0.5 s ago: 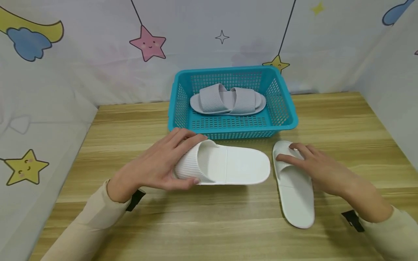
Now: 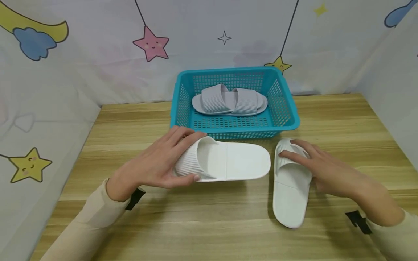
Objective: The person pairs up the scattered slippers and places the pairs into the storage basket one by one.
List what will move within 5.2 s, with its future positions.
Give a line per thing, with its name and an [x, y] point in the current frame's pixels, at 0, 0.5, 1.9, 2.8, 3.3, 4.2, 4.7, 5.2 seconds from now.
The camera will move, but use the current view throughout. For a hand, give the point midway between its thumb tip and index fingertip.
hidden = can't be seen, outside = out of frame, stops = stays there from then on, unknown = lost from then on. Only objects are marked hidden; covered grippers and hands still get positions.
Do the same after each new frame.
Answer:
white slipper: [219, 160] [218, 161] [216, 162] [215, 164] [213, 166] [206, 167] stops
white slipper: [291, 183] [289, 184] [279, 171] [274, 165] [268, 164] [259, 165] [251, 165] [241, 165]
left hand: [199, 156] [198, 156] [197, 157] [197, 159] [198, 160] [200, 162] [201, 163] [205, 162]
right hand: [293, 166] [290, 169] [293, 164] [289, 162] [282, 159] [271, 161] [264, 160] [254, 160]

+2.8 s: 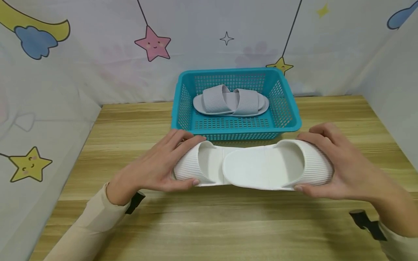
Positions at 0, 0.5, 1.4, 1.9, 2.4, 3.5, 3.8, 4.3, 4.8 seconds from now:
white slipper: [216, 165] [214, 167] [208, 168] [206, 169] [209, 169] [217, 171] [220, 171] stops
white slipper: [276, 166] [270, 165] [261, 166] [253, 166] [244, 166] [237, 167] stops
left hand: [199, 160] [200, 160] [201, 163] [202, 163] [207, 163] [215, 164] [220, 167] [219, 166] [220, 163]
right hand: [291, 164] [284, 160] [273, 162] [266, 161] [257, 161] [242, 162] [241, 163] [238, 165] [238, 160]

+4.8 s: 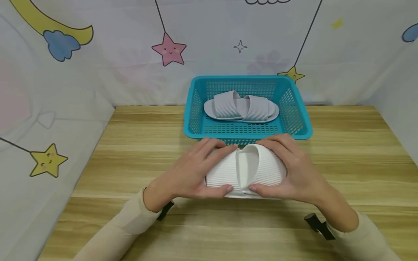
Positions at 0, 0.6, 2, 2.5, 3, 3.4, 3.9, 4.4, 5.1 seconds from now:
white slipper: [231, 173] [241, 154] [244, 108] [240, 108] [236, 116] [235, 121] [235, 124] stops
white slipper: [247, 170] [258, 153] [260, 109] [254, 107] [248, 115] [247, 120] [246, 122] stops
left hand: [230, 166] [215, 147] [197, 150] [199, 151] unknown
right hand: [248, 165] [264, 149] [266, 107] [257, 106] [251, 111] [249, 116] [248, 118] stops

